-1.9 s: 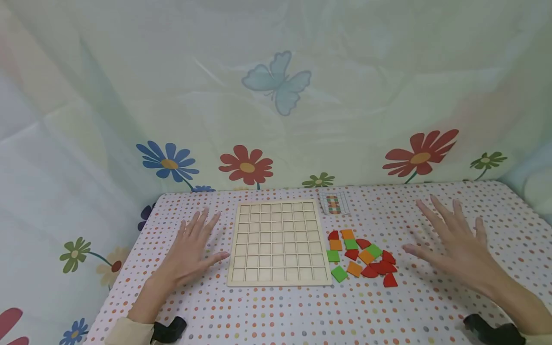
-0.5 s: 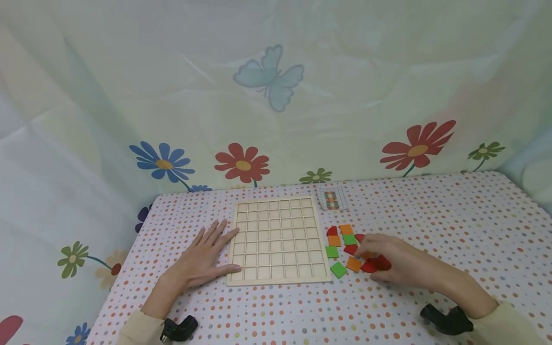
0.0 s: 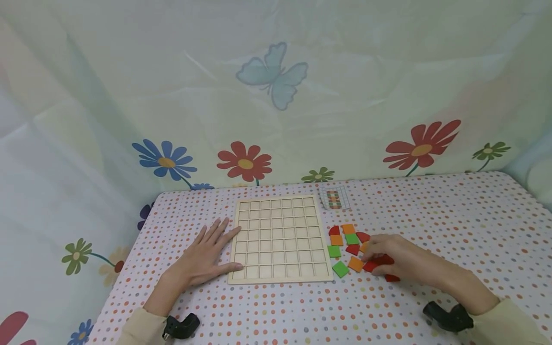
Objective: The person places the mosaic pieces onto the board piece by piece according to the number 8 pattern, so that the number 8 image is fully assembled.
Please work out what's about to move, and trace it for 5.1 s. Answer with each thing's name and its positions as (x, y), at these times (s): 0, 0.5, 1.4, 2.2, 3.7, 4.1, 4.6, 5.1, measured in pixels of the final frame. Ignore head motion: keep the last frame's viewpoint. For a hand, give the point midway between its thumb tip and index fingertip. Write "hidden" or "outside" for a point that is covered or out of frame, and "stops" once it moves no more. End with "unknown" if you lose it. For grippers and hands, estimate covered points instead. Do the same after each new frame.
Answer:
red quarter-circle mosaic piece: (370, 266) (372, 266) (327, 229) (281, 211) (265, 214) stops
right hand: (378, 272) (378, 274) (337, 233) (291, 212) (276, 212) (276, 210) (275, 212) (287, 213)

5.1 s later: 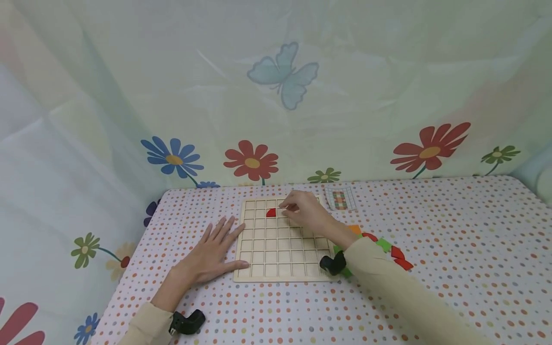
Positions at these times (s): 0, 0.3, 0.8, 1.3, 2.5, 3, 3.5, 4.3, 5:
orange square mosaic piece: (359, 268) (359, 268) (359, 268) (359, 268) (359, 268) (360, 268) (362, 268) (342, 240) (292, 208)
right hand: (293, 212) (321, 231) (373, 270) (390, 275) (382, 276) (366, 275) (368, 275) (350, 243) (301, 208)

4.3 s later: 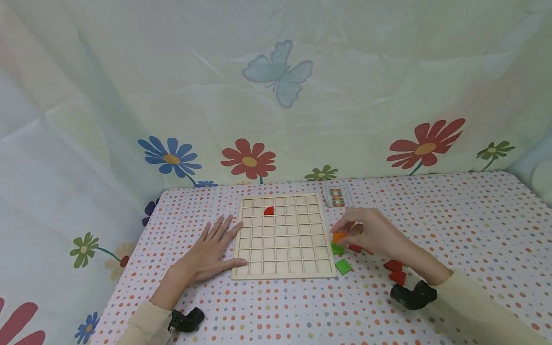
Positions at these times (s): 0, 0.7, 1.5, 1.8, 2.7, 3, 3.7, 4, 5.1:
orange square mosaic piece: (339, 237) (289, 206) (279, 209) stops
right hand: (347, 240) (299, 206) (289, 208) (288, 208) (287, 208) (289, 208) (343, 248) (390, 271) (403, 280)

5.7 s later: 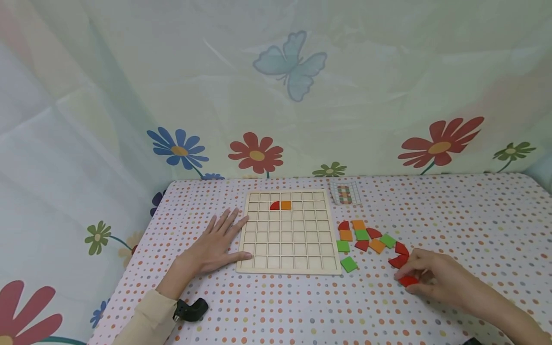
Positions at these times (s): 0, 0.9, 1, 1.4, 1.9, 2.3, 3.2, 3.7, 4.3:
red quarter-circle mosaic piece: (408, 280) (359, 229) (354, 226) (318, 208) (300, 201) (297, 205) stops
right hand: (414, 284) (368, 234) (365, 231) (329, 210) (311, 200) (306, 203) (305, 203) (308, 204) (331, 243)

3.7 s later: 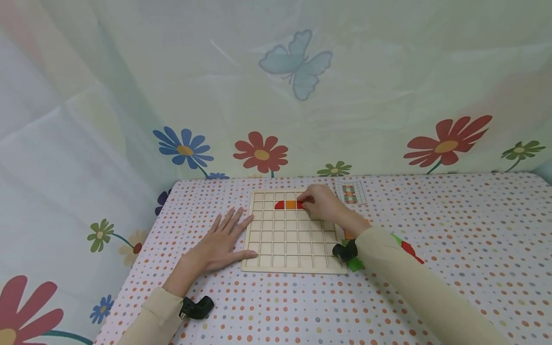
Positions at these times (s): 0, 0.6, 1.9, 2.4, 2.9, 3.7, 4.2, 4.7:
green square mosaic piece: (354, 265) (354, 265) (356, 266) (359, 270) (342, 246) (284, 210) (281, 213) (279, 214)
right hand: (313, 203) (336, 243) (362, 271) (365, 274) (347, 247) (294, 208) (289, 210) (286, 210)

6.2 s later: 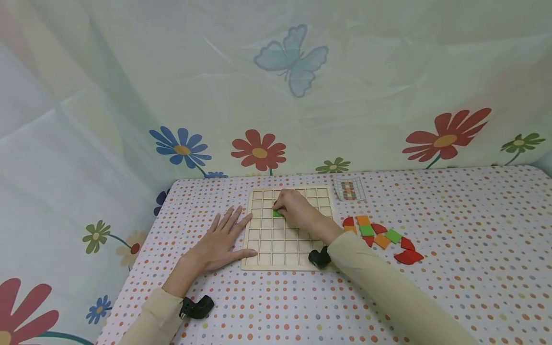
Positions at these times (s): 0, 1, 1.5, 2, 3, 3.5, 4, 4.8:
green square mosaic piece: (393, 236) (393, 236) (393, 236) (394, 236) (378, 224) (319, 208) (302, 211) (301, 211)
right hand: (287, 210) (381, 229) (400, 235) (404, 235) (385, 224) (328, 209) (312, 210) (311, 209)

